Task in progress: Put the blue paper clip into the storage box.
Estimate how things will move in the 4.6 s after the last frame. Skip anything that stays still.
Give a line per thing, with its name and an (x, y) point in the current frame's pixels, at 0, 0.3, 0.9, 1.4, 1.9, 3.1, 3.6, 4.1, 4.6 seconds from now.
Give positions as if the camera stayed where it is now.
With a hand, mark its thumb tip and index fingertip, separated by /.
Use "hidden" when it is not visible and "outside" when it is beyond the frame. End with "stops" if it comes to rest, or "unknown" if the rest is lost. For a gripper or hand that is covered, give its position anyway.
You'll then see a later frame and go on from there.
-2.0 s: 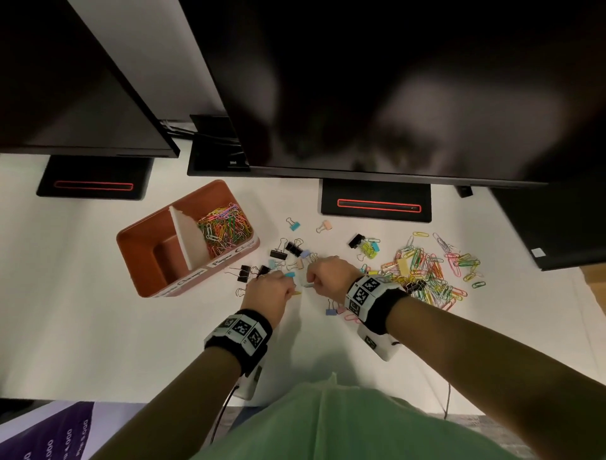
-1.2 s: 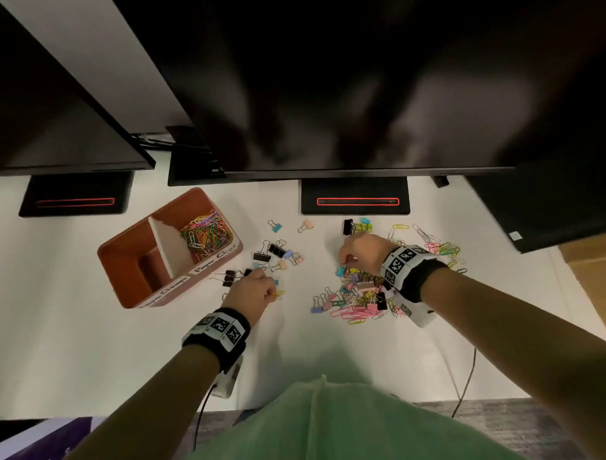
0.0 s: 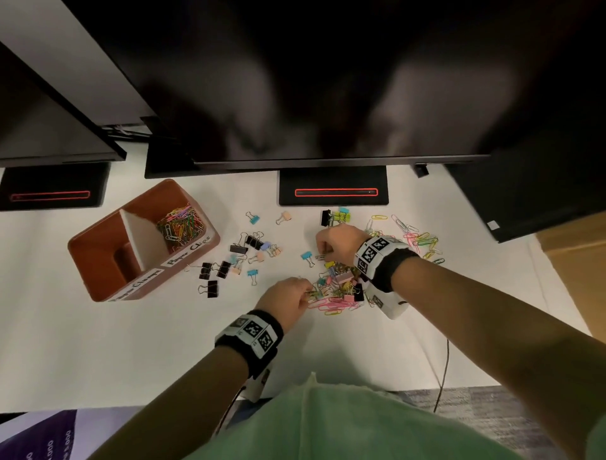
large yellow binder clip: hidden hidden hidden hidden hidden hidden (370, 243) (361, 260) (362, 260)
green and yellow paper clips: hidden (299, 286) (304, 283) (300, 282) (232, 251) hidden hidden hidden hidden
left hand: (308, 297)/(313, 286) (292, 289)/(297, 277) (298, 283)/(296, 278) (294, 281)/(293, 280) (230, 253)/(230, 252) (321, 271)/(329, 256) (309, 274)/(319, 256) (339, 272)/(339, 263) (345, 242)/(339, 218)
right hand: (326, 255)/(322, 251) (327, 254)/(324, 252) (329, 314)/(312, 305) (324, 295)/(323, 295) (294, 278)/(297, 279) (364, 268)/(360, 261) (384, 260)/(384, 249) (364, 271)/(352, 251) (383, 232)/(379, 211)

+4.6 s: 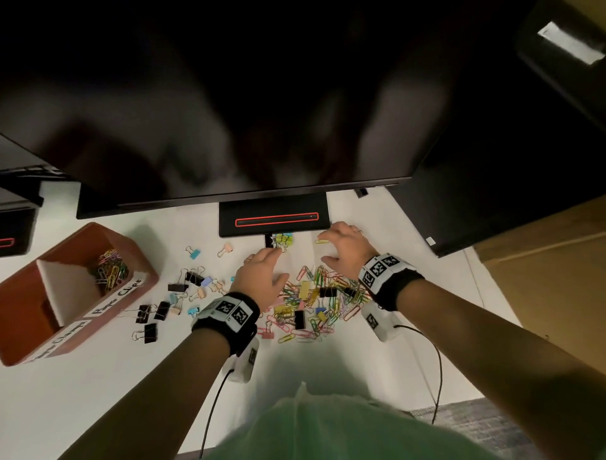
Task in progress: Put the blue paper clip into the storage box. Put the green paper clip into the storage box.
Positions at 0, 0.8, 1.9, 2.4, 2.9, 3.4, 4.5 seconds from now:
yellow and pink paper clips: hidden hidden hidden (275, 307) (267, 311) (169, 286) hidden
left hand: (285, 271)/(280, 246) (271, 284)/(275, 283) (281, 316)/(279, 313) (268, 314)/(264, 316) (262, 318)/(258, 320) (167, 294)/(161, 297) (221, 331)/(221, 320)
right hand: (324, 257)/(320, 235) (309, 282)/(307, 275) (321, 284)/(319, 276) (320, 275)/(314, 267) (316, 287)/(312, 280) (229, 267)/(228, 265) (276, 338)/(279, 321)

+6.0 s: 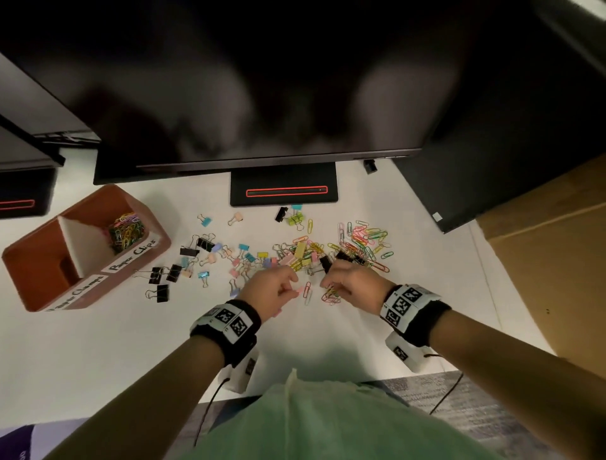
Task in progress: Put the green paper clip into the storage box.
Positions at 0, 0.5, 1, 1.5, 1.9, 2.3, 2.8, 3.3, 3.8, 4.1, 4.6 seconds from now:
large yellow binder clip: (300, 250) (300, 250) (300, 250) (300, 250) (300, 250) hidden hidden hidden (298, 246) (311, 230) (323, 224)
small bunch of colored paper clips: (330, 295) (323, 290) (324, 289) (320, 287) (315, 282) (249, 238) (89, 219) hidden hidden hidden hidden
left hand: (298, 290)/(297, 283) (306, 288)/(304, 288) (293, 276)/(292, 259) (287, 265)/(286, 265) (286, 264)/(287, 259) (193, 240)/(197, 239) (87, 230)/(85, 219) (222, 238)/(225, 231) (285, 246)/(291, 239) (270, 242)/(275, 234) (295, 259)/(303, 235)
right hand: (336, 290)/(323, 285) (332, 291)/(323, 284) (330, 287)/(325, 286) (322, 283)/(322, 280) (320, 281)/(318, 278) (251, 241)/(247, 236) (93, 221)/(94, 203) (290, 221)/(285, 215) (297, 255)/(291, 240) (309, 235)/(307, 227) (326, 245)/(305, 236)

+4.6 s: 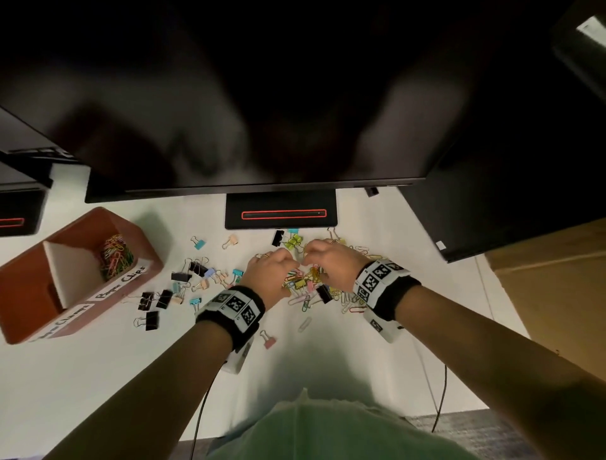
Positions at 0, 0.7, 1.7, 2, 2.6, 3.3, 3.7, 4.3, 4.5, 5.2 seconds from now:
large yellow binder clip: (321, 251) (340, 242) stops
bunch of mixed paper clips: hidden (288, 283) (72, 240) (68, 245) hidden hidden hidden hidden hidden hidden
left hand: (291, 287)/(299, 262) (285, 281)/(283, 275) (75, 251)/(70, 256) (60, 245)/(72, 242) (255, 282)/(257, 273) (274, 270)/(276, 268) (284, 278)/(288, 272) (299, 298)/(300, 294) (308, 307)/(309, 295) (301, 297)/(299, 294)
right hand: (323, 274)/(302, 262) (316, 277)/(308, 272) (110, 251)/(105, 248) (77, 255)/(77, 238) (318, 262)/(304, 254) (311, 260)/(305, 262) (313, 277)/(308, 279) (333, 276)/(325, 278) (328, 280)/(318, 281) (334, 267)/(326, 261)

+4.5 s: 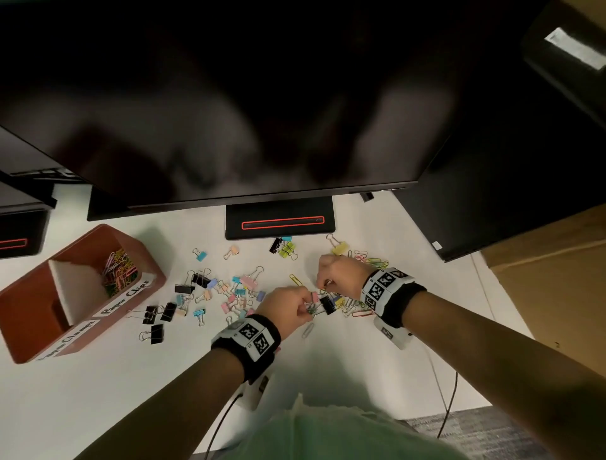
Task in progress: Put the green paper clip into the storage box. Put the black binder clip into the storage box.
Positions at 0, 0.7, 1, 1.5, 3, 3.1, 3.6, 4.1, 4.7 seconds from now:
few colored paper clips: (311, 307) (308, 305) (303, 311) (292, 278) (100, 262) (84, 264) hidden hidden hidden
left hand: (311, 313)/(311, 301) (303, 303)/(302, 301) (299, 306)/(299, 303) (289, 279)/(297, 264) (100, 267)/(101, 262) (88, 265)/(88, 262) (100, 270)/(107, 253) (279, 283)/(288, 262) (352, 295)/(353, 289)
right hand: (329, 285)/(319, 286) (335, 272)/(327, 267) (329, 270)/(327, 268) (323, 283)/(320, 279) (202, 291)/(201, 290) (146, 274)/(146, 272) (150, 265)/(150, 250) (355, 282)/(352, 260) (374, 305)/(373, 290)

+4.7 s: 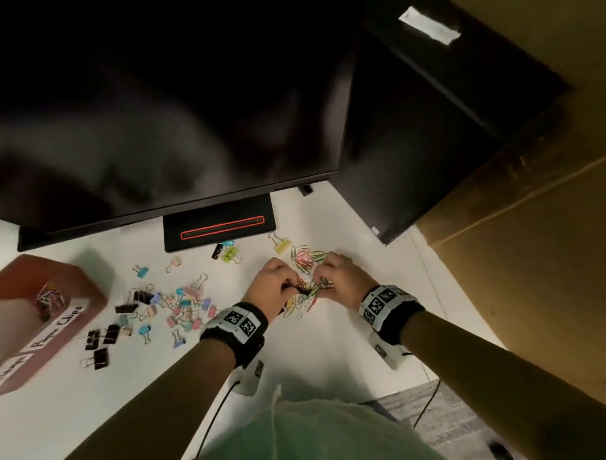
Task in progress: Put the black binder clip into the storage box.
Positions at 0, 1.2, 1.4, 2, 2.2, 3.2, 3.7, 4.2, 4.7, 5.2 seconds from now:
small black binder clip: hidden (270, 270) (257, 263) (257, 263) (257, 263) (257, 263) (257, 263) (257, 263) (281, 283) (273, 277)
wide black binder clip: (302, 290) (240, 277) (233, 271) (233, 271) (233, 271) (233, 271) (233, 271) (233, 271) (233, 271) hidden
bunch of green paper clips: hidden hidden hidden (307, 285) (308, 285) (316, 284) (312, 279) (313, 277) (320, 270) (325, 267)
left hand: (295, 291)/(296, 285) (249, 281)/(243, 268) (280, 307)/(276, 289) (258, 294)/(256, 282) (270, 284)/(267, 274) (266, 303)/(267, 297) (247, 296)/(247, 272) (267, 292)/(264, 291) (275, 284)/(273, 282) (267, 278)/(265, 275)
right hand: (319, 297)/(318, 283) (272, 264)/(263, 259) (286, 271)/(280, 263) (307, 297)/(299, 283) (299, 297)/(281, 282) (313, 290)/(306, 281) (312, 287)/(303, 261) (312, 280)/(306, 268) (315, 274)/(313, 269) (322, 271)/(317, 262)

